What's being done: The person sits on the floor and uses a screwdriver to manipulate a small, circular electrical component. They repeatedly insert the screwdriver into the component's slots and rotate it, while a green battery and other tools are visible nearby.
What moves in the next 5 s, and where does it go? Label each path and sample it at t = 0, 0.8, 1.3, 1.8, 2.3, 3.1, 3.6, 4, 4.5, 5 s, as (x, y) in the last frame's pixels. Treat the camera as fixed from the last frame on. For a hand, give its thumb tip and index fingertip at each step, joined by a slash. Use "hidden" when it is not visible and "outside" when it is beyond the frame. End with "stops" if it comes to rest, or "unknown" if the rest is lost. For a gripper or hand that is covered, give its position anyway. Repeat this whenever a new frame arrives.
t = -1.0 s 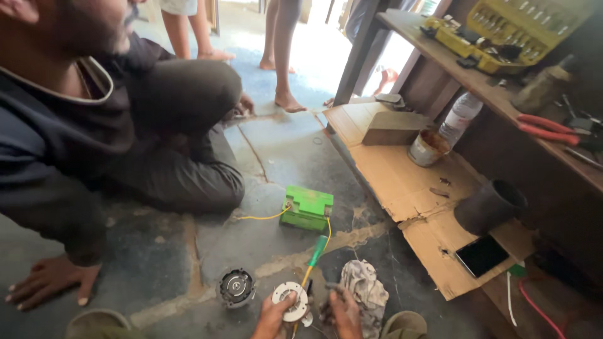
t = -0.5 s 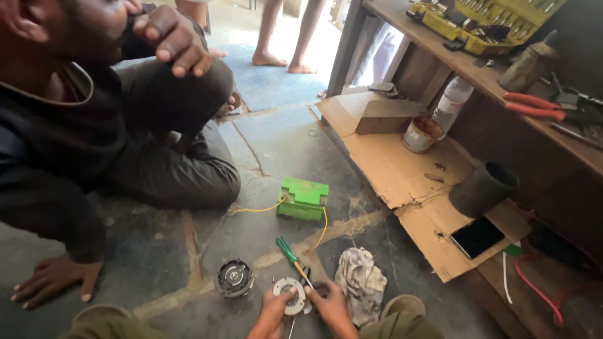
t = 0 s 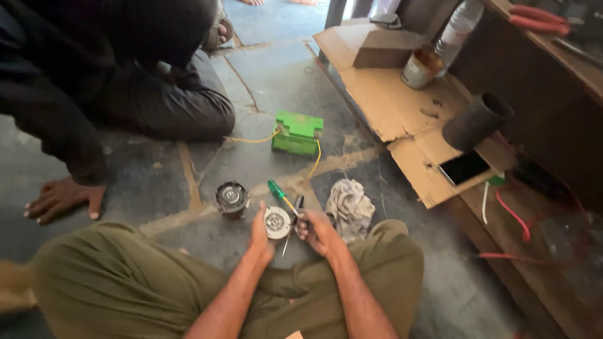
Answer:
white round horn component with grille: (276, 222) (271, 222) (276, 223) (270, 208) (270, 206) (273, 203) (274, 202) (275, 200) (279, 195) (281, 181)
green-handled screwdriver: (285, 201) (341, 227) (323, 217) (311, 201) (289, 210) (335, 173) (311, 154) (341, 188) (321, 187) (322, 189)
left hand: (262, 204)/(280, 211) (250, 208)/(269, 206) (259, 210)/(273, 208) (250, 202)/(266, 197) (250, 200)/(267, 195) (256, 195)/(269, 194) (257, 193)/(270, 193) (260, 191)/(273, 190) (266, 186)/(279, 185) (266, 172)/(281, 173)
right hand: (301, 215)/(300, 219) (358, 213)/(332, 211) (318, 208)/(315, 208) (313, 197)/(309, 198) (283, 208)/(288, 199) (331, 181)/(340, 170) (303, 162)/(314, 145) (341, 188)/(343, 184) (333, 188)/(322, 186) (335, 190)/(325, 187)

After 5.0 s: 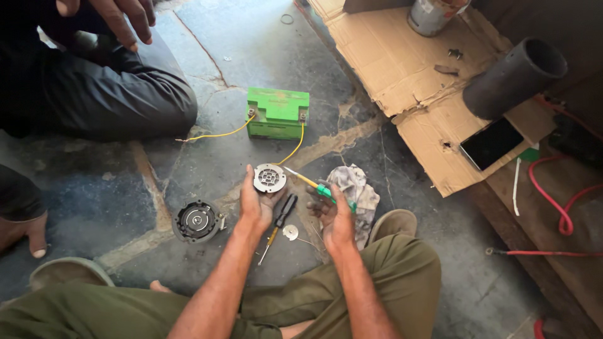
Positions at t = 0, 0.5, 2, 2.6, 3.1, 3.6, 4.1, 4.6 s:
white round horn component with grille: (269, 178) (270, 181) (263, 178) (265, 179) (263, 183) (263, 185) (253, 193) (261, 210)
green-handled screwdriver: (319, 188) (307, 180) (318, 188) (308, 188) (284, 210) (253, 256) (329, 194) (327, 198)
left hand: (249, 169)/(268, 167) (249, 171)/(270, 170) (242, 168)/(263, 167) (242, 168)/(265, 167) (240, 175)/(265, 173) (239, 177)/(263, 175) (239, 181)/(249, 176) (249, 198)/(258, 195)
right hand: (336, 190)/(324, 185) (325, 179)/(307, 174) (341, 181)/(317, 182) (330, 178)/(307, 182) (281, 224)/(284, 203) (250, 271)/(256, 240) (322, 189)/(330, 179) (334, 190)/(328, 189)

